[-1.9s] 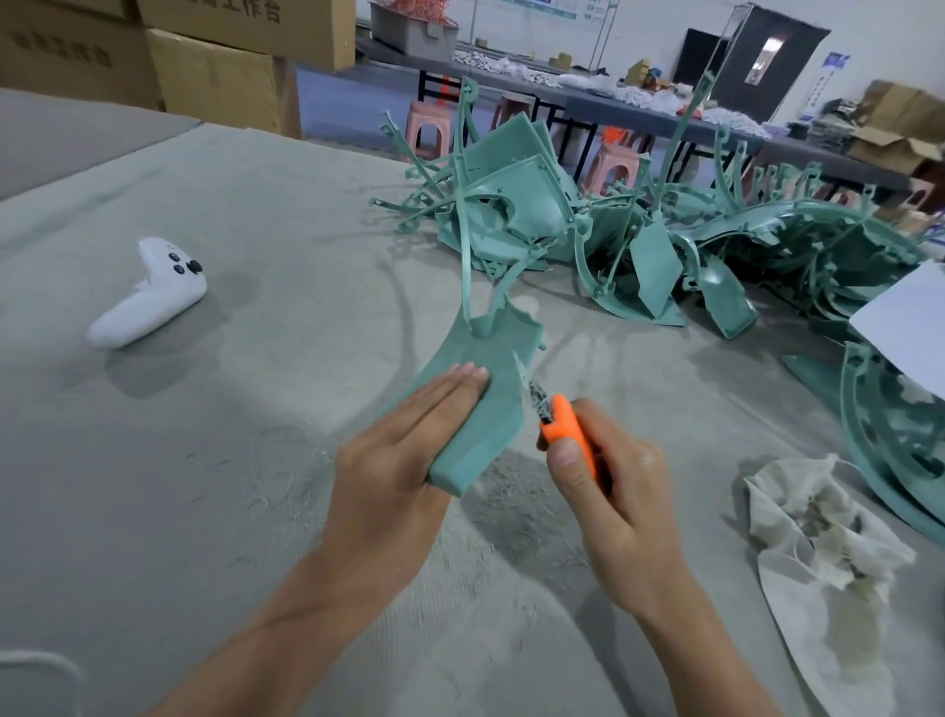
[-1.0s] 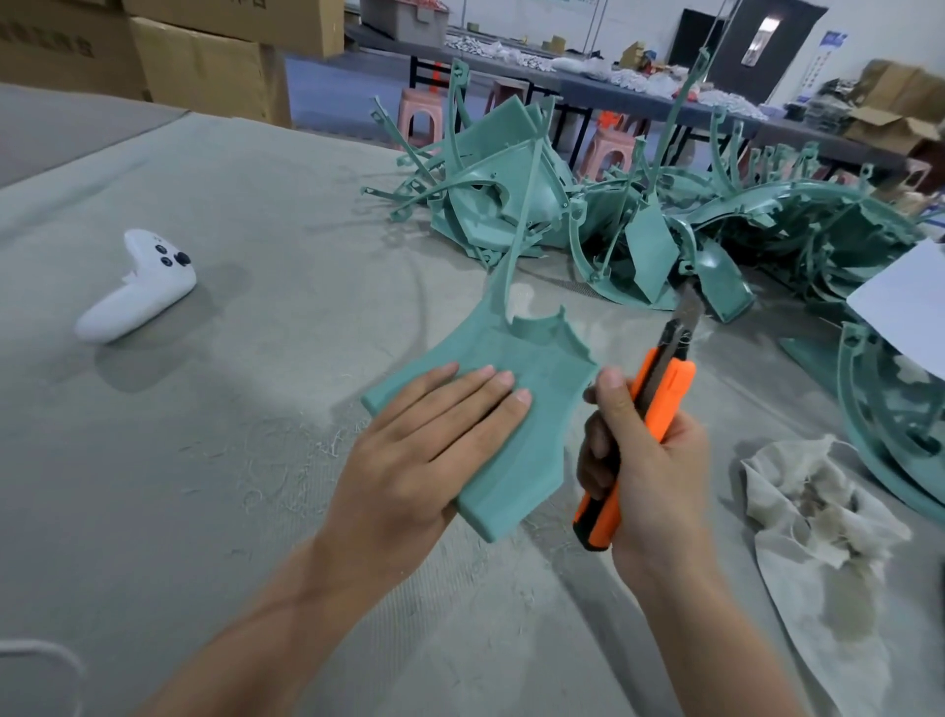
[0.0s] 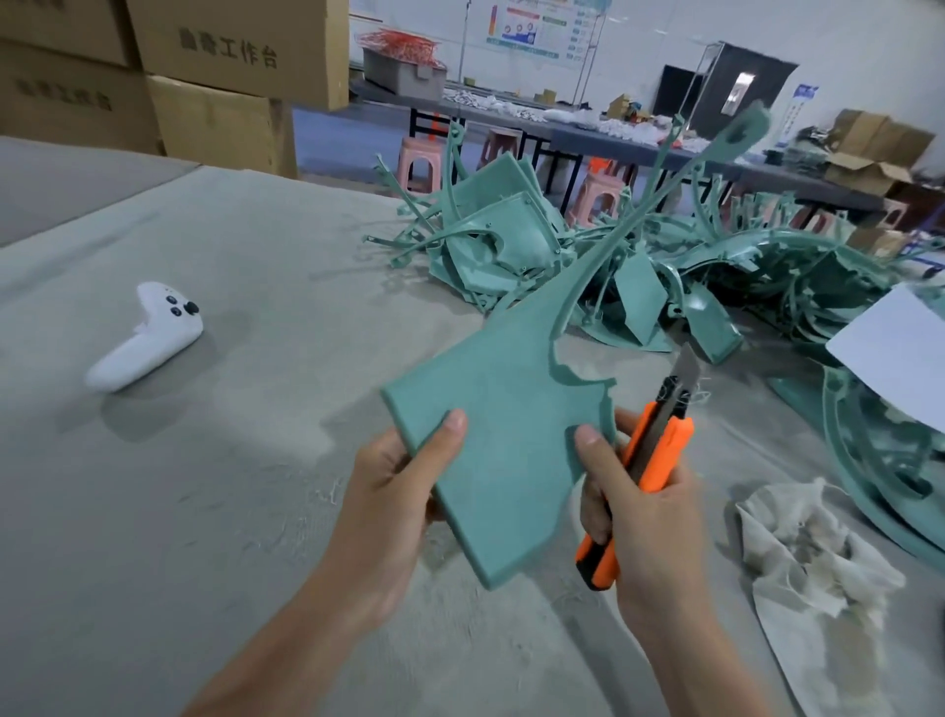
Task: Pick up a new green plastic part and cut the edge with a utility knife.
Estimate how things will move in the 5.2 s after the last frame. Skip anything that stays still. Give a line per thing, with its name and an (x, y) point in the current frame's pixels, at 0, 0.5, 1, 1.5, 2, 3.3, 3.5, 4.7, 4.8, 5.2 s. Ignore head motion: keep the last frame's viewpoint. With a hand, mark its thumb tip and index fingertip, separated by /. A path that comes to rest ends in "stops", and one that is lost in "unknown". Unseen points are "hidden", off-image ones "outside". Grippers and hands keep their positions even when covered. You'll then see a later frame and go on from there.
green plastic part with curved arm: (505, 407) (450, 385) (452, 394) (465, 402) (461, 407) (460, 410) (475, 419) (501, 426) (508, 428) (478, 408)
orange utility knife: (650, 451) (528, 479) (516, 491) (529, 475) (533, 475) (547, 472) (575, 446) (604, 446) (610, 448) (577, 438)
left hand: (473, 418)/(492, 418) (395, 444)/(418, 374) (395, 449)/(419, 382) (417, 459)/(435, 398) (421, 462)/(437, 404) (398, 462)/(426, 401) (411, 472)/(442, 413) (433, 449)/(466, 412) (439, 464)/(476, 407) (410, 472)/(454, 403)
right hand: (580, 432)/(595, 423) (499, 485)/(514, 497) (467, 501)/(532, 518) (483, 480)/(552, 511) (487, 483)/(550, 513) (509, 475)/(576, 512) (538, 447)/(590, 492) (529, 428)/(573, 484) (551, 415)/(572, 473) (570, 428)/(539, 486)

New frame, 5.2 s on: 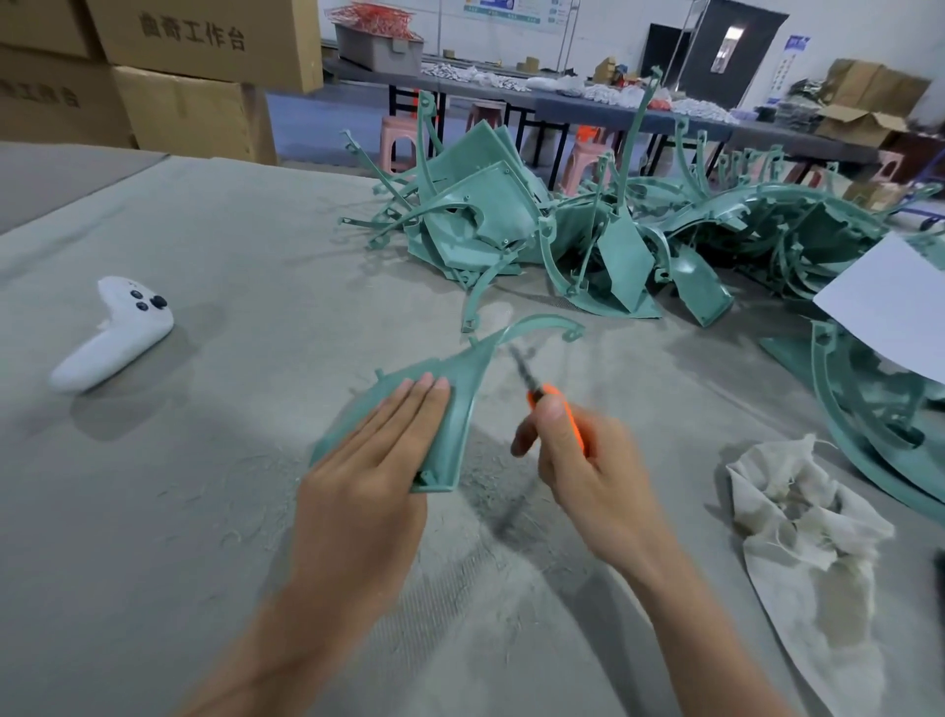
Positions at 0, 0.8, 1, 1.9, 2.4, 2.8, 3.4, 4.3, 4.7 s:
green plastic part with curved arm: (450, 384) (456, 398) (464, 402) (457, 397) (449, 399) (460, 400) (466, 396) (445, 387) (441, 388)
orange utility knife: (551, 408) (549, 424) (573, 397) (583, 410) (537, 420) (556, 410) (601, 374) (548, 440) (554, 421)
left hand: (383, 454)/(425, 380) (394, 464)/(438, 393) (393, 464)/(440, 394) (365, 460)/(441, 395) (379, 460)/(431, 387) (386, 456)/(440, 394) (374, 447)/(442, 394) (362, 446)/(426, 385) (366, 461)/(428, 381)
right hand: (539, 397)/(517, 460) (512, 417)/(574, 467) (542, 385)/(588, 441) (537, 398)/(612, 457) (500, 415)/(565, 460) (516, 397)/(574, 451) (595, 368)/(591, 404) (529, 423)/(520, 448) (521, 423)/(524, 417)

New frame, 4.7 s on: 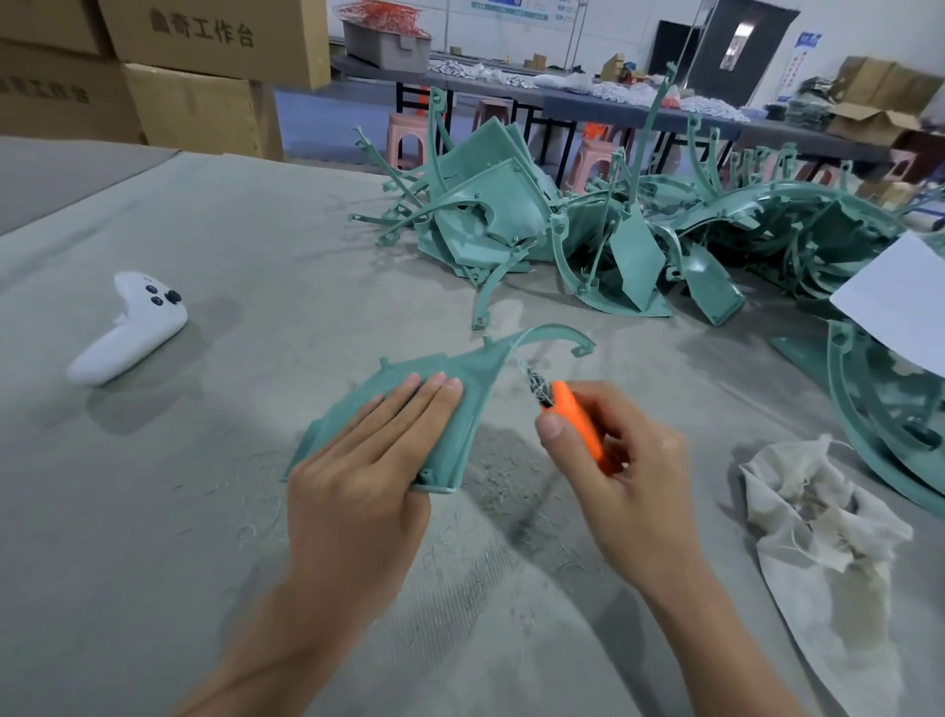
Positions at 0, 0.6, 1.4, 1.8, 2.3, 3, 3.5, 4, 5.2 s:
green plastic part with curved arm: (458, 384) (462, 368) (472, 384) (472, 383) (486, 379) (476, 384) (468, 393) (465, 386) (469, 386)
orange utility knife: (573, 418) (561, 424) (555, 421) (562, 417) (631, 387) (616, 401) (580, 407) (570, 427) (570, 425)
left hand: (383, 456)/(445, 378) (459, 401)/(440, 380) (450, 412)/(457, 366) (419, 442)/(446, 365) (428, 444)/(448, 372) (402, 448)/(453, 377) (397, 462)/(450, 388) stops
right hand: (540, 420)/(541, 415) (524, 420)/(535, 391) (517, 412)/(529, 384) (521, 409)/(544, 374) (609, 370)/(608, 353) (591, 392)/(582, 385) (549, 398)/(549, 389) (533, 426)/(543, 397) (531, 417)/(544, 400)

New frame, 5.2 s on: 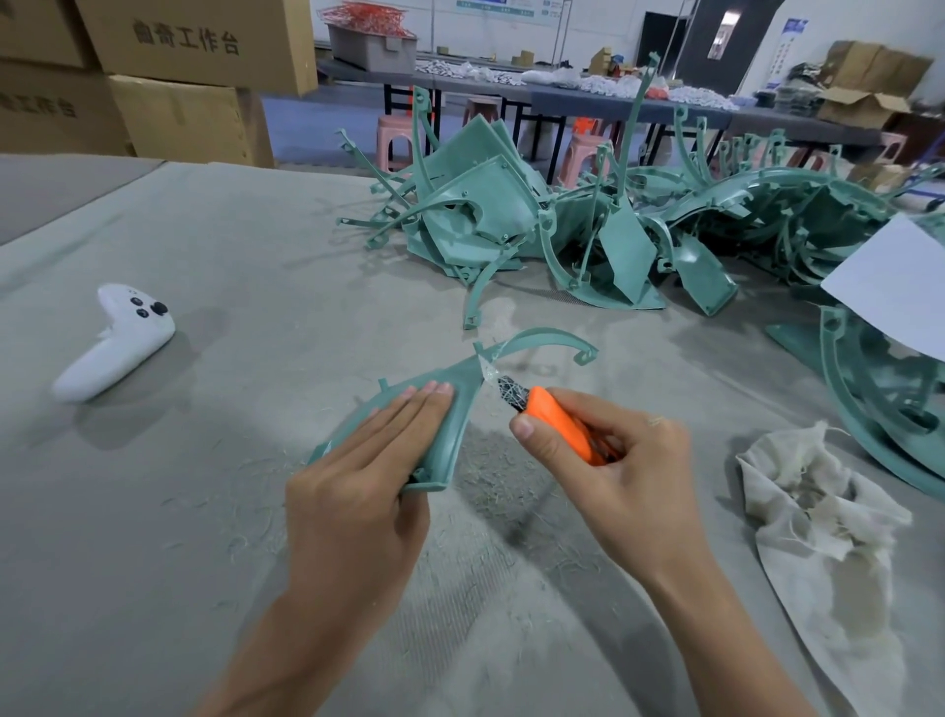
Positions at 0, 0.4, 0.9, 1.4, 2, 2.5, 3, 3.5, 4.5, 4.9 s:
green plastic part with curved arm: (455, 387) (454, 388) (463, 389) (452, 391) (464, 395) (455, 391) (462, 398) (501, 435) (499, 412) (489, 402)
orange utility knife: (558, 423) (560, 423) (619, 420) (570, 423) (588, 414) (560, 434) (589, 416) (644, 429) (663, 423) (650, 424)
left hand: (389, 468)/(437, 385) (388, 473)/(437, 387) (389, 459)/(450, 390) (381, 468)/(436, 391) (395, 461)/(450, 398) (384, 458)/(438, 393) (394, 466)/(448, 402) (429, 479)/(491, 419) (465, 441)/(483, 461) (449, 433)/(454, 444)
right hand: (517, 417)/(532, 399) (517, 422)/(530, 403) (642, 356)/(581, 377) (558, 405)/(548, 444) (577, 398)/(540, 413) (527, 429)/(533, 390) (557, 410)/(561, 378) (562, 412)/(548, 400) (609, 383)/(600, 432) (572, 386)/(576, 403)

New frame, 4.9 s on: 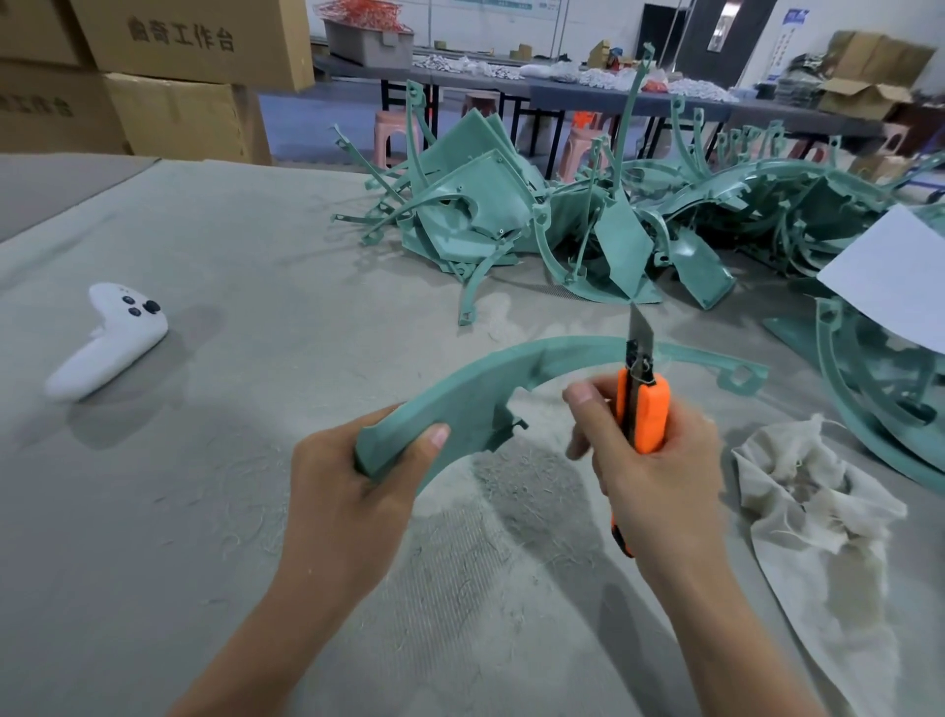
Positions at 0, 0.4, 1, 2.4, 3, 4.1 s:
green plastic part with curved arm: (480, 396) (461, 389) (448, 392) (481, 392) (477, 399) (482, 408)
orange utility knife: (642, 417) (548, 426) (551, 434) (594, 403) (639, 389) (732, 427)
left hand: (440, 428)/(445, 439) (428, 427)/(430, 364) (375, 455)/(434, 389) (446, 449)/(457, 398) (433, 464)/(470, 412) (404, 454)/(478, 417)
right hand: (564, 380)/(568, 397) (518, 416)/(557, 464) (507, 420)/(566, 474) (560, 382)/(580, 437) (610, 359)/(625, 428) (681, 358)/(684, 389)

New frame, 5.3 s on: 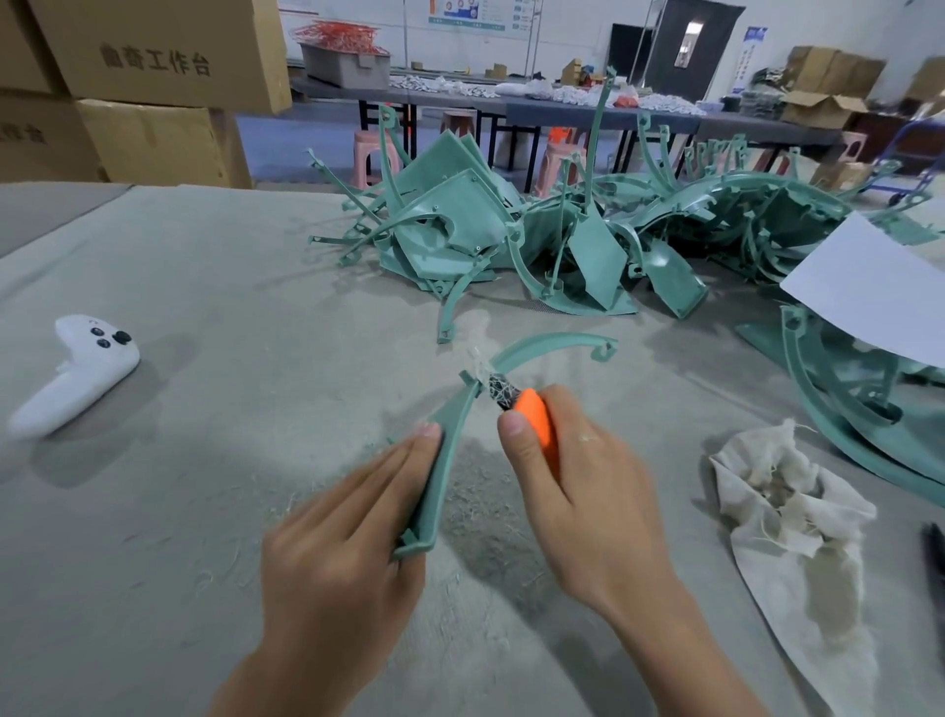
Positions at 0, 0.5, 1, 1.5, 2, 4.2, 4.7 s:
orange utility knife: (533, 423) (591, 405) (557, 417) (620, 403) (641, 389) (627, 398) (596, 404)
left hand: (403, 476)/(434, 434) (415, 484)/(450, 447) (408, 487)/(443, 448) (395, 473)/(421, 441) (398, 474)/(435, 439) (404, 521)/(426, 449) (408, 490)/(449, 454)
right hand: (510, 423)/(535, 455) (569, 391)/(589, 441) (531, 403)/(554, 441) (600, 384)/(609, 431) (628, 368)/(598, 410) (607, 376)/(609, 428) (579, 383)/(586, 434)

